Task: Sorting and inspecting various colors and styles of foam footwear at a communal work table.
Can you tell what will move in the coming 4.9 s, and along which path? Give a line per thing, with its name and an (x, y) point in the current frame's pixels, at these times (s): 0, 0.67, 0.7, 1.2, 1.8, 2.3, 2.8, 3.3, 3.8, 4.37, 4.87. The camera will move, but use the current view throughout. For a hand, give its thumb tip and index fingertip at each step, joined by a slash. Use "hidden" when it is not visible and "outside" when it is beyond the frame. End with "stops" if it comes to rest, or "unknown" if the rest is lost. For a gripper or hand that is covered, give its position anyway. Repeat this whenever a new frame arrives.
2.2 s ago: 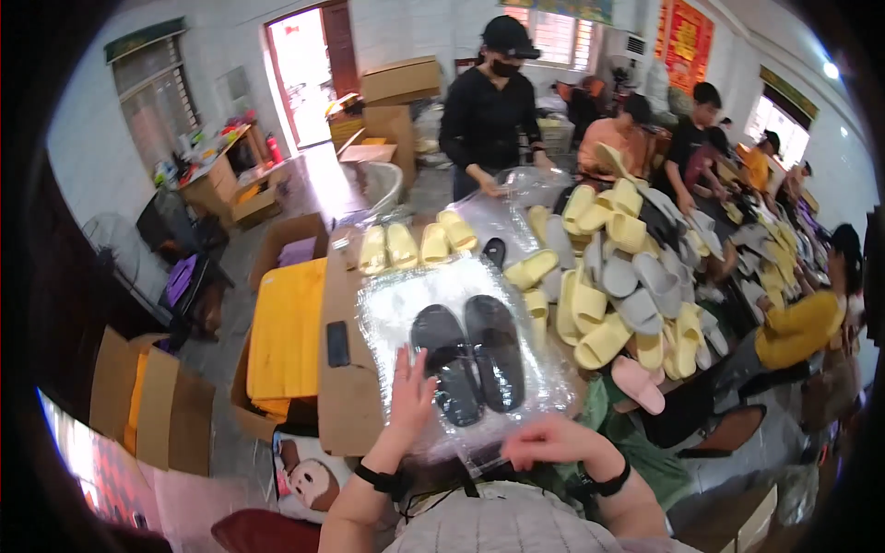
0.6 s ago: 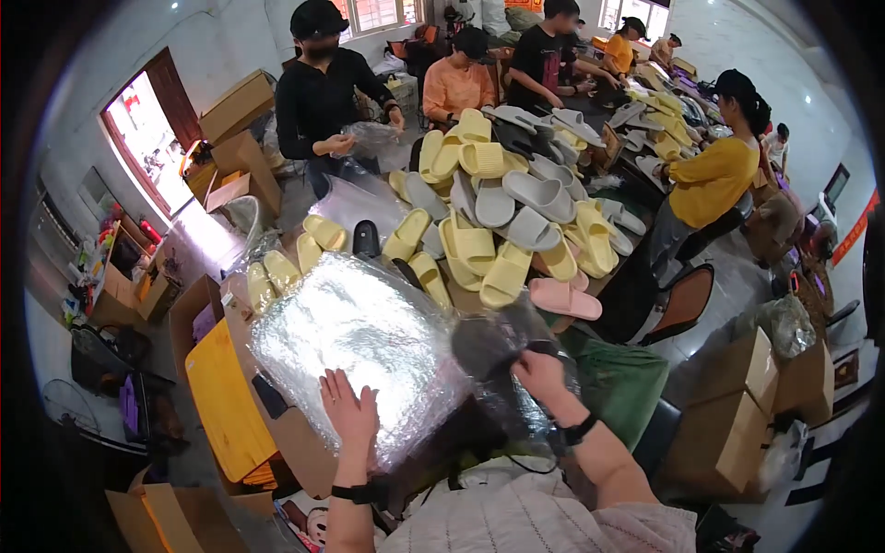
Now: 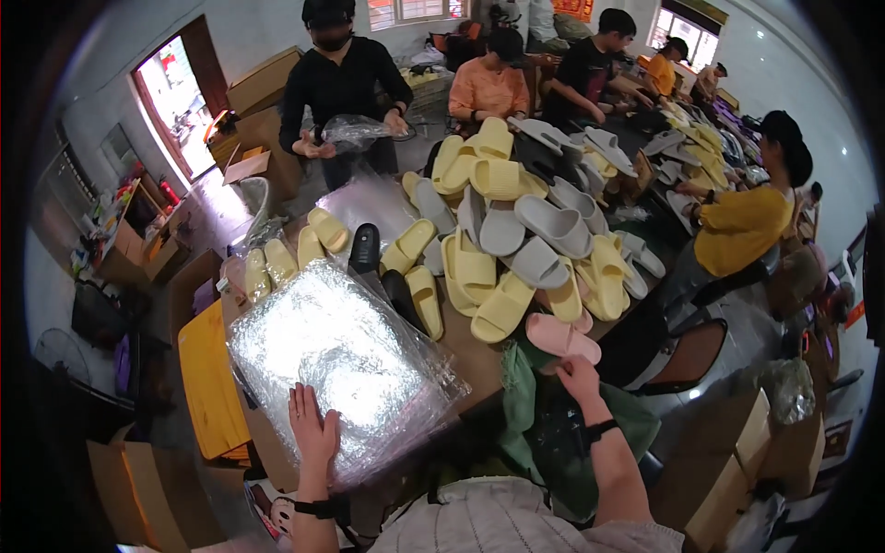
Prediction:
pair of yellow slippers: (467, 270) (471, 268) (470, 267) (435, 277) (290, 377) (303, 369) (302, 363) (306, 365) (314, 359) (307, 365) (303, 370)
left hand: (329, 413)/(308, 388) (341, 414)/(313, 389) (340, 414)/(313, 390) (343, 410)/(316, 388) (343, 412)/(327, 389) (346, 410)/(330, 387) (308, 410)/(290, 391) (316, 395)/(305, 386) (314, 402)/(303, 391) (302, 409)/(288, 407) (299, 411)/(288, 409)
right hand: (557, 370)/(564, 364) (483, 297)/(496, 254) (483, 298)/(498, 256) (457, 266)/(447, 267) (293, 369)/(302, 364) (322, 375)/(328, 352) (316, 376)/(320, 351) (568, 273)/(574, 255) (669, 244)/(684, 235) (645, 238)/(653, 235) (641, 241)/(656, 234)

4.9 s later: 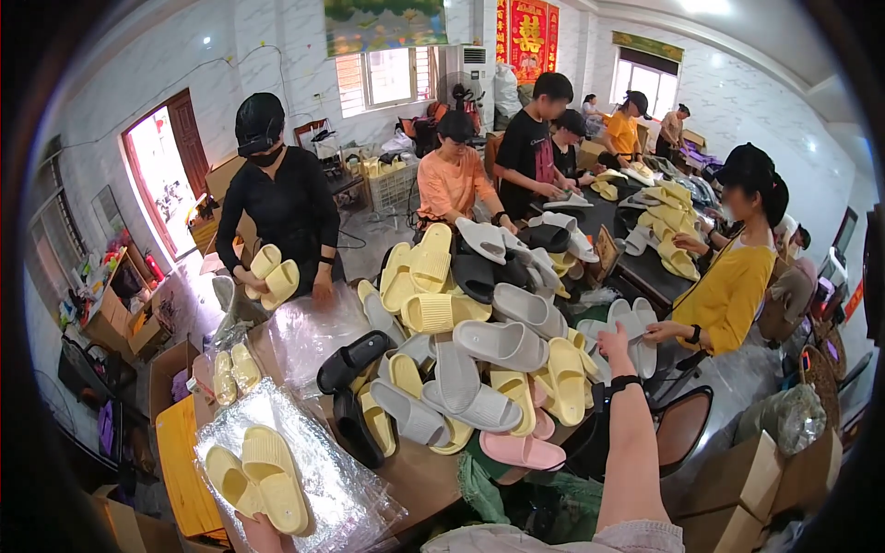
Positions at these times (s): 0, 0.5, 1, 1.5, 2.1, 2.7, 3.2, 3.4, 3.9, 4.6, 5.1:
pair of yellow slippers: (259, 480) (239, 496) (254, 483) (258, 479) (259, 480) (253, 486) (259, 481) stops
tan and brown zip pouch: (607, 252) (607, 252) (607, 252) (607, 252) (643, 302) (367, 431) (299, 503) (298, 512) (322, 525) (371, 519) (376, 535)
left hand: (257, 516)/(248, 512) (252, 521)/(234, 516) (258, 519)/(242, 513) (252, 517)/(233, 508) (253, 520)/(238, 507) (255, 490)/(249, 473) (344, 480)/(353, 477) (360, 486)/(364, 487) (402, 499)/(406, 506) (457, 526)/(453, 526) (471, 538)/(465, 534)
right hand: (598, 333)/(614, 320) (591, 316)/(610, 303) (598, 301)/(618, 300) (609, 292)/(633, 307) (630, 314)/(643, 315) (454, 435)/(445, 407) (408, 499)/(385, 474) (395, 526)/(384, 488) (403, 508)/(404, 503) (455, 527)/(459, 521) (458, 523)/(460, 516)

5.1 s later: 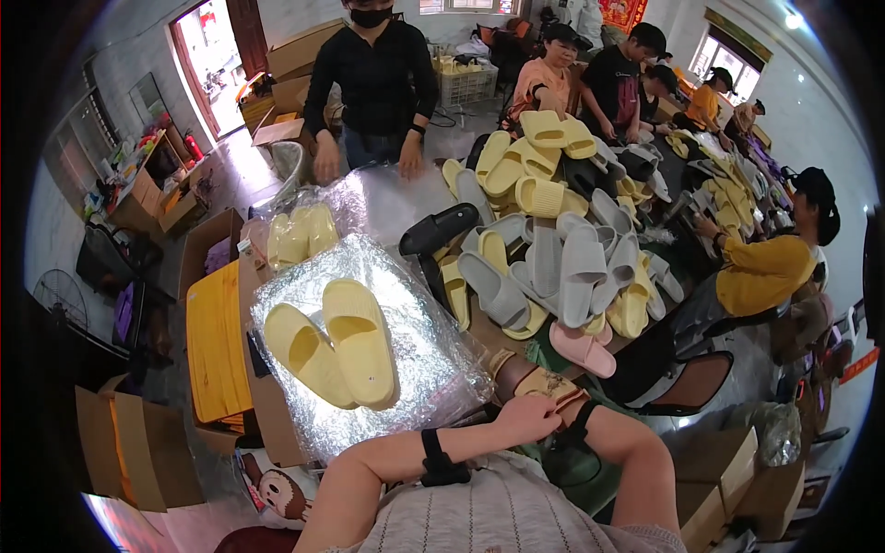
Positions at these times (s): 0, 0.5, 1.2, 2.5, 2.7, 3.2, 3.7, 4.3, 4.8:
tan and brown zip pouch: (535, 386) (533, 371) (515, 362) (516, 364) (519, 372) (511, 379) (516, 374) (674, 312) (671, 243)
left hand: (557, 418)/(547, 416) (546, 388)/(537, 391) (519, 364)/(514, 376) (503, 352)/(505, 342) (525, 358)/(526, 350) (522, 363)/(519, 359) (497, 344)/(502, 341) (387, 349)/(389, 342) (351, 388)/(349, 377)
right hand: (534, 406)/(535, 400) (538, 399)/(538, 394) (657, 535)/(605, 522) (564, 364)/(561, 351) (542, 369)/(545, 356) (535, 373)/(538, 366) (555, 389)/(552, 369) (682, 326)/(682, 324) (681, 235)/(691, 239)

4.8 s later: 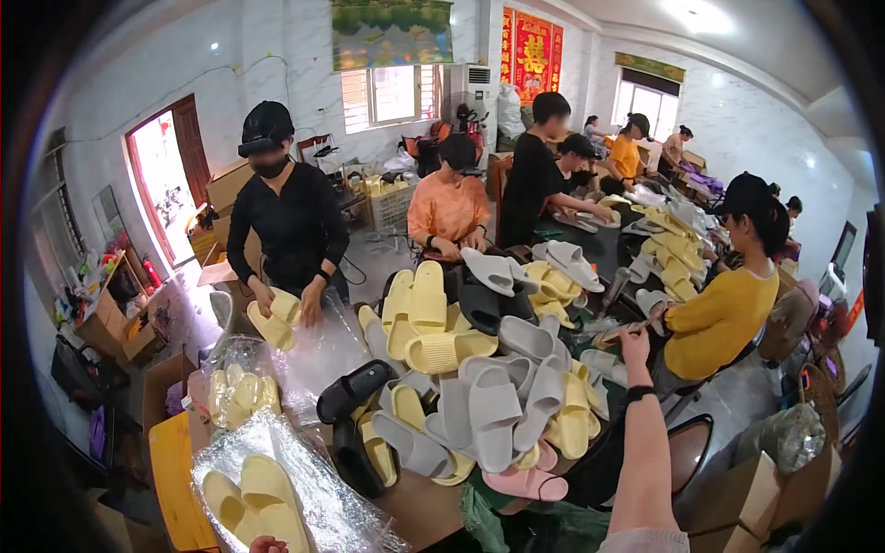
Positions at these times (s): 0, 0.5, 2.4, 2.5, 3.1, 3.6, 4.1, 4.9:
pair of yellow slippers: (256, 506) (262, 502) (271, 502) (275, 501) (400, 533) outside outside (306, 505)
left hand: (274, 546)/(273, 537) (266, 548)/(259, 540) (303, 551)/(261, 528) (304, 552)/(263, 528) outside/(283, 535) outside/(303, 539) (298, 551)/(300, 534) outside
right hand: (620, 331)/(635, 329) (563, 447)/(564, 442) (259, 493)/(279, 489) (262, 493)/(282, 489) (434, 526)/(435, 527) outside outside (334, 516)/(337, 510)

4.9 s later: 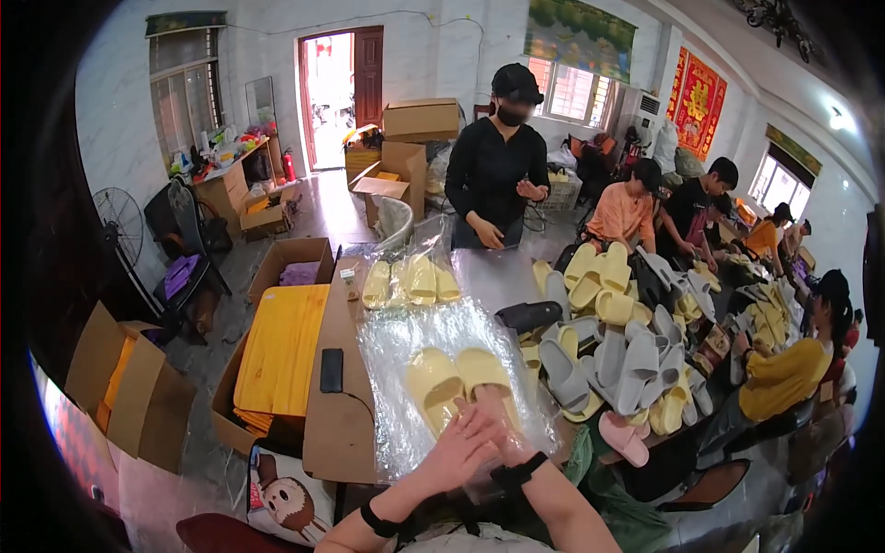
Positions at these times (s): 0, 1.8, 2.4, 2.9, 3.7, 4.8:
pair of yellow slippers: (462, 391) (536, 435) (613, 537) hidden hidden hidden
pair of grey slippers: (650, 372) (650, 372) (650, 372) (650, 372) (651, 337) (421, 446)
clear plastic bag: (459, 387) (535, 443) (607, 537) hidden hidden hidden
left hand: (493, 450)/(504, 426) (428, 427)/(410, 398) (427, 428)/(416, 399) (413, 431)/(402, 402) (425, 432)/(406, 405) (438, 432)/(429, 408)
right hand: (476, 410)/(474, 408) (538, 435)/(544, 440) (617, 537)/(620, 543) (633, 442)/(633, 441) (667, 351)/(677, 335) (441, 442)/(429, 418)

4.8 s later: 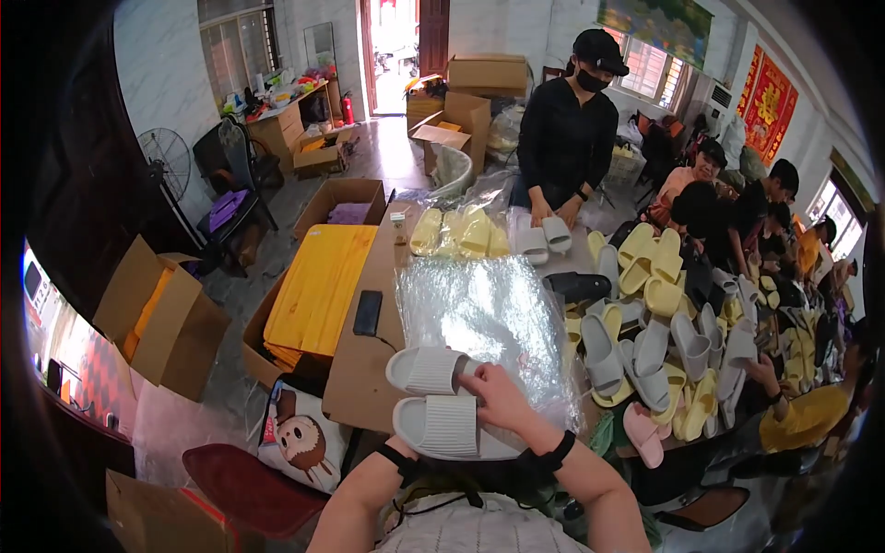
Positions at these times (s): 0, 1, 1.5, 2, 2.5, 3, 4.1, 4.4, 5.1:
pair of grey slippers: (451, 404) (605, 400) (567, 438) (523, 438) (540, 448) (522, 461) (500, 358) (500, 358) (530, 369)
clear plastic bag: hidden (483, 353) (481, 350) (477, 351) (476, 354) (487, 358) (498, 372) (497, 374) (527, 381)
left hand: (472, 394)/(468, 366) (481, 422)/(488, 382) (469, 387)/(482, 372) (474, 395)/(482, 375) (475, 382)/(482, 374) (482, 382)/(488, 375) (449, 388)/(445, 363) (454, 382)/(447, 355) (473, 401)/(455, 362)
right hand: (473, 404)/(466, 377) (615, 398)/(616, 389) (576, 453)/(581, 431) (541, 452)/(542, 430) (555, 460)/(559, 444) (540, 469)/(542, 453) (507, 490)/(498, 476) (518, 373)/(528, 366) (532, 366)/(541, 365)

